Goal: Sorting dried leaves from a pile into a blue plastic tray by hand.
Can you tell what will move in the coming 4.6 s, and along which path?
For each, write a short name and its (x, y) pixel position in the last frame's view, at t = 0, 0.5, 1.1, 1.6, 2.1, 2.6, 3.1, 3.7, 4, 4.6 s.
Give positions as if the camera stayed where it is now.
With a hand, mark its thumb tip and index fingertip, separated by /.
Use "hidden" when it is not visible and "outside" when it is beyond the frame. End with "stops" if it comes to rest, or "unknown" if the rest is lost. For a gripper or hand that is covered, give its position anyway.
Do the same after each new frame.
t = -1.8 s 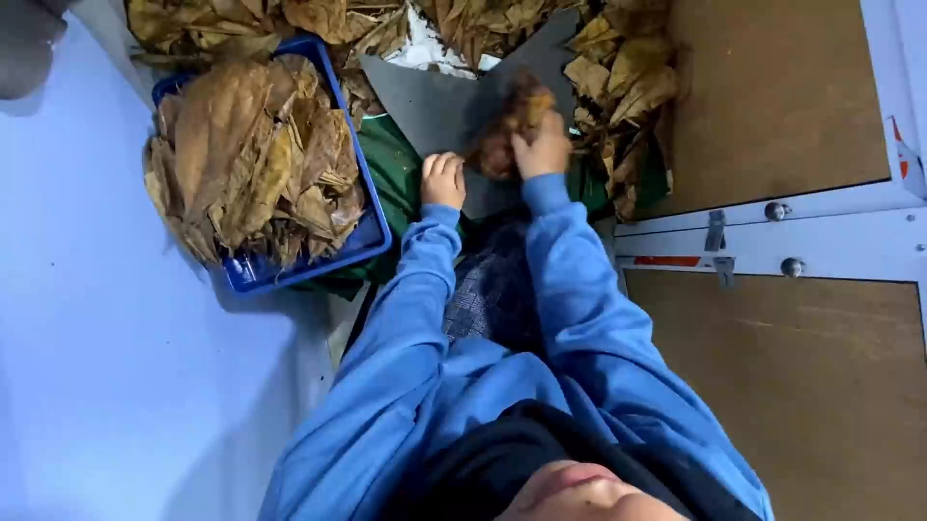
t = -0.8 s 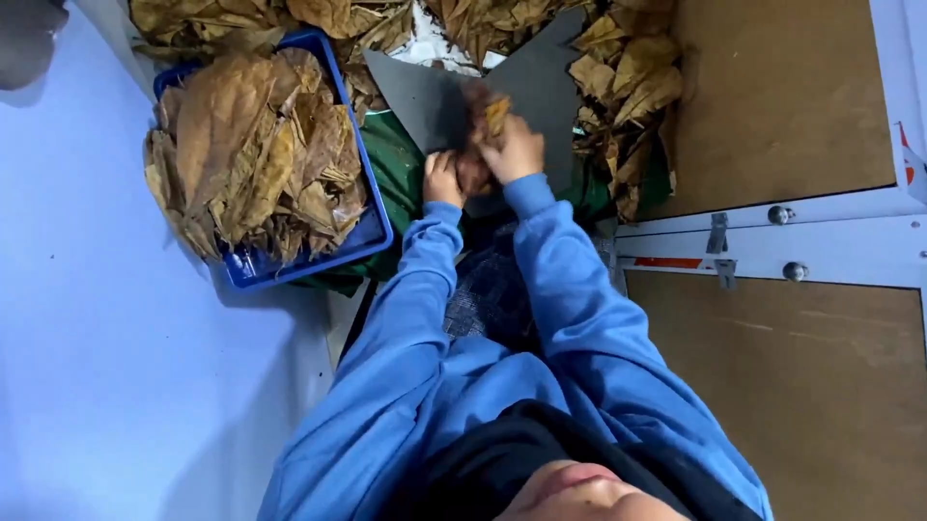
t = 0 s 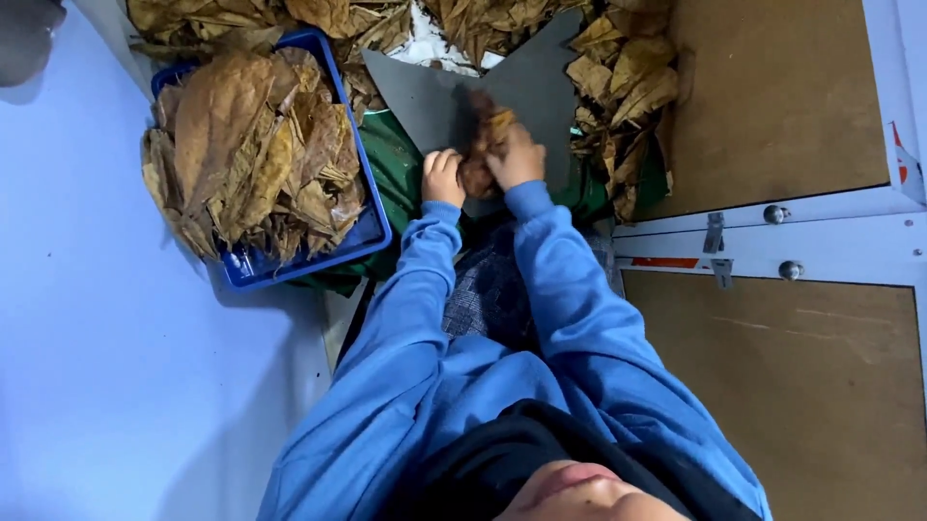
crumpled brown-orange wiping rag: (485, 142) (537, 144) (572, 116) (481, 136) (488, 133) (530, 131) (487, 143) (469, 152) (529, 138) (493, 142)
broad tan dried leaf: (493, 141) (496, 141) (491, 123) (506, 123) (498, 128) (491, 132) (510, 127) (506, 131) (490, 138) hidden
left hand: (462, 167)/(463, 159) (465, 159)/(464, 156) (461, 133)/(455, 125) (458, 154)/(462, 148) (460, 158)/(459, 154) (456, 153)/(459, 152) (458, 157)/(460, 157) (456, 164)/(454, 153) (459, 158)/(463, 155) (461, 159)/(467, 153)
right hand: (487, 154)/(506, 130) (539, 157)/(556, 148) (571, 128)/(596, 114) (487, 150)/(502, 128) (486, 143)/(504, 120) (532, 146)/(554, 131) (492, 158)/(507, 140) (476, 166)/(487, 143) (527, 157)/(547, 142) (497, 163)/(514, 142)

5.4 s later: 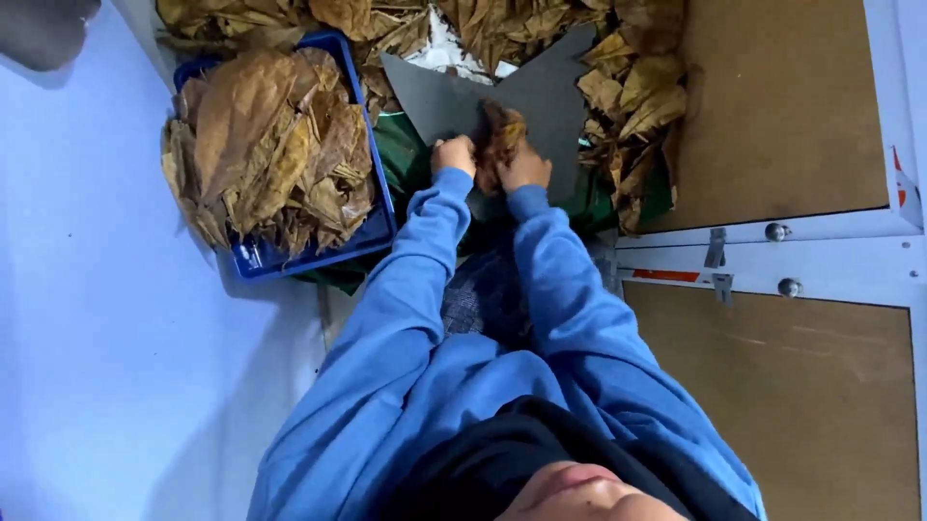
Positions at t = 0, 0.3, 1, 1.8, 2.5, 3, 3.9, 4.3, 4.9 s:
crumpled brown-orange wiping rag: (498, 143) (540, 141) (540, 149) hidden hidden (542, 163) (539, 149) (474, 162) (551, 142)
broad tan dried leaf: hidden (501, 130) (225, 117) (236, 119) stops
yellow oval dried leaf: (650, 78) (650, 78) (650, 78) (650, 78) (644, 87) (584, 59) (506, 157) (524, 158) (507, 158)
left hand: (466, 156)/(467, 152) (469, 148)/(466, 142) (198, 160)/(196, 172) (578, 121)/(578, 110) (619, 112)/(605, 114) (524, 122)/(517, 120) (464, 170)/(462, 174) (461, 174)/(457, 167) (468, 171)/(462, 177)
right hand: (500, 163)/(517, 144) (540, 157)/(562, 145) (537, 167)/(564, 148) (542, 167)/(573, 147) (564, 164)/(589, 143) (546, 169)/(567, 157) (539, 170)/(557, 154) (477, 178)/(490, 170) (542, 149)/(562, 147)

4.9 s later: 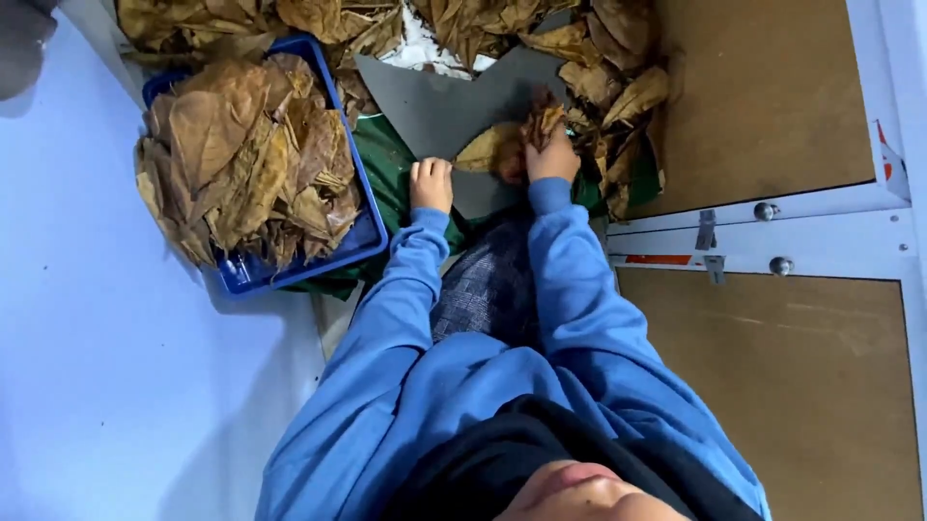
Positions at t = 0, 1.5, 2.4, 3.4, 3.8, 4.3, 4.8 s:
crumpled brown-orange wiping rag: (536, 129) (533, 140) (564, 128) (492, 136) (515, 110) (522, 127) (471, 128)
yellow oval dried leaf: (491, 148) (489, 139) (496, 132) (499, 135) (483, 139) (481, 136) (511, 121)
left hand: (453, 163)/(447, 170) (455, 160)/(448, 168) (456, 156)/(449, 162) (450, 160)/(444, 155) (452, 155)/(447, 158) (451, 152)/(444, 155) (448, 161)/(445, 148)
right hand: (527, 137)/(546, 133) (530, 158)/(552, 145) (562, 138)/(582, 132) (496, 153)/(510, 142) (508, 132)/(528, 118) (523, 148)/(542, 133) (479, 145)/(491, 135)

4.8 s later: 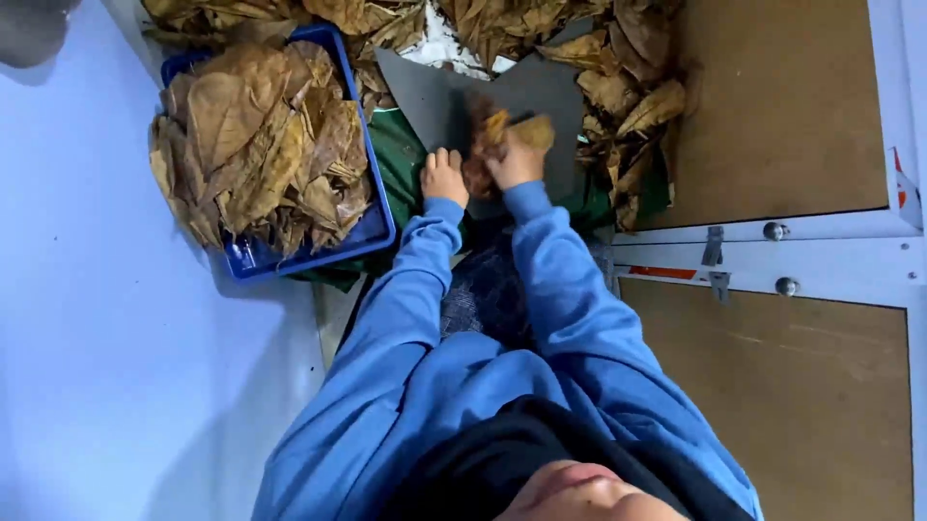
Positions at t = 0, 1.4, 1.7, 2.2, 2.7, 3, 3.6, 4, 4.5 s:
crumpled brown-orange wiping rag: (484, 140) (539, 140) (515, 120) (522, 143) (487, 135) (516, 144) (494, 167) (488, 172) (489, 172)
yellow oval dried leaf: (524, 136) (497, 147) (482, 154) (489, 148) (529, 131) (484, 154) (308, 58) (200, 125) (210, 147)
left hand: (458, 172)/(456, 158) (461, 163)/(455, 162) (461, 166)/(455, 161) (458, 162)/(453, 161) (456, 170)/(455, 155) (460, 169)/(455, 162) (282, 151)/(284, 156) (217, 202)/(214, 213) (439, 120)/(430, 106)
right hand: (490, 158)/(503, 148) (538, 158)/(559, 145) (513, 136)/(537, 114) (524, 162)/(542, 148) (493, 152)/(508, 126) (517, 164)/(534, 151) (494, 185)/(513, 172) (487, 190)/(504, 175) (490, 194)/(507, 177)

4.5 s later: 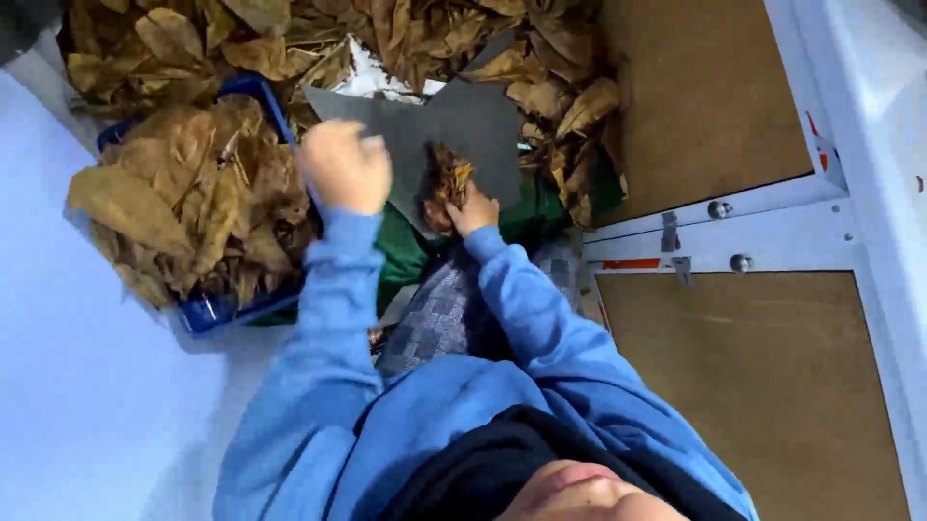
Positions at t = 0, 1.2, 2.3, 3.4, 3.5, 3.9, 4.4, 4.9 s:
crumpled brown-orange wiping rag: (445, 184) (460, 212) (494, 147) (458, 145) (431, 164) (479, 140) (423, 164) (491, 139)
narrow dark brown dried leaf: hidden (491, 16) (454, 163) (470, 142) (472, 140) (448, 163) (471, 141) (449, 159)
left hand: (373, 144)/(362, 131) (512, 44)/(517, 36) (425, 181)/(424, 175) (426, 184)/(426, 175) (424, 185)/(423, 173) (429, 181)/(434, 172) (430, 187)/(411, 167) (428, 180)/(432, 168)
right hand: (449, 205)/(463, 186) (456, 216)/(478, 191) (495, 164)/(510, 157) (457, 160)/(475, 139) (441, 181)/(452, 165) (482, 156)/(500, 142) (436, 184)/(442, 163) (490, 148)/(512, 137)

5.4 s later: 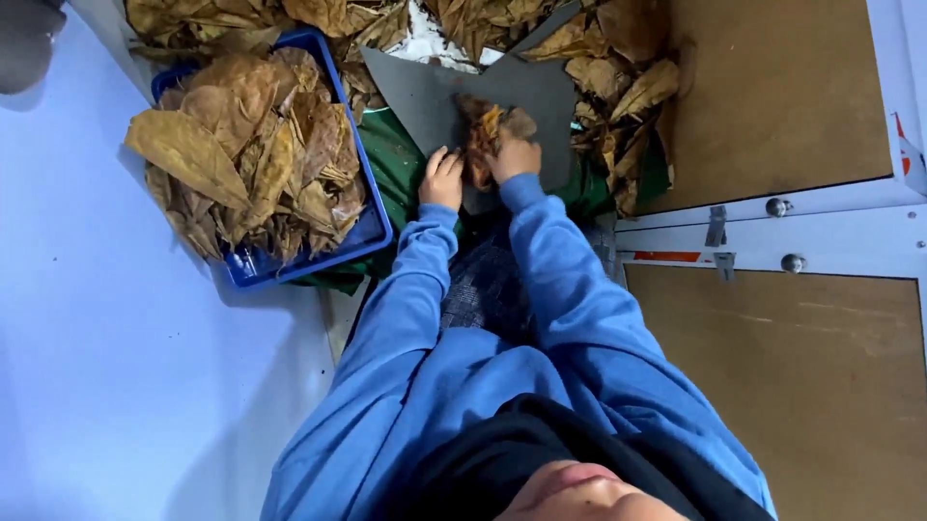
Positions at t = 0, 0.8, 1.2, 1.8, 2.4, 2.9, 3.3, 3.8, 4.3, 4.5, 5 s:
crumpled brown-orange wiping rag: (481, 136) (479, 140) (527, 128) (515, 128) (534, 168) (542, 175) (492, 149) (533, 135) (481, 138) (513, 136) (470, 130)
narrow dark brown dried leaf: (516, 126) (517, 125) (488, 142) (483, 145) (499, 154) (491, 132) (492, 135) (493, 138) (511, 132) (484, 143) (512, 128)
left hand: (460, 165)/(467, 153) (461, 169)/(464, 157) (462, 165)/(469, 151) (460, 165)/(467, 151) (461, 161)/(460, 156) (455, 145)/(453, 145) (458, 153)/(452, 152) (467, 156)/(455, 154) (459, 158)/(454, 151) (466, 154)/(455, 152) (450, 147)/(447, 145)
right hand: (487, 155)/(502, 131) (483, 157)/(499, 149) (529, 141)/(552, 125) (517, 146)/(531, 137) (529, 184)/(553, 170) (534, 194)/(558, 182) (487, 173)/(502, 159) (532, 151)/(557, 132) (486, 161)/(502, 136) (515, 157)/(535, 140) (474, 151)/(491, 128)

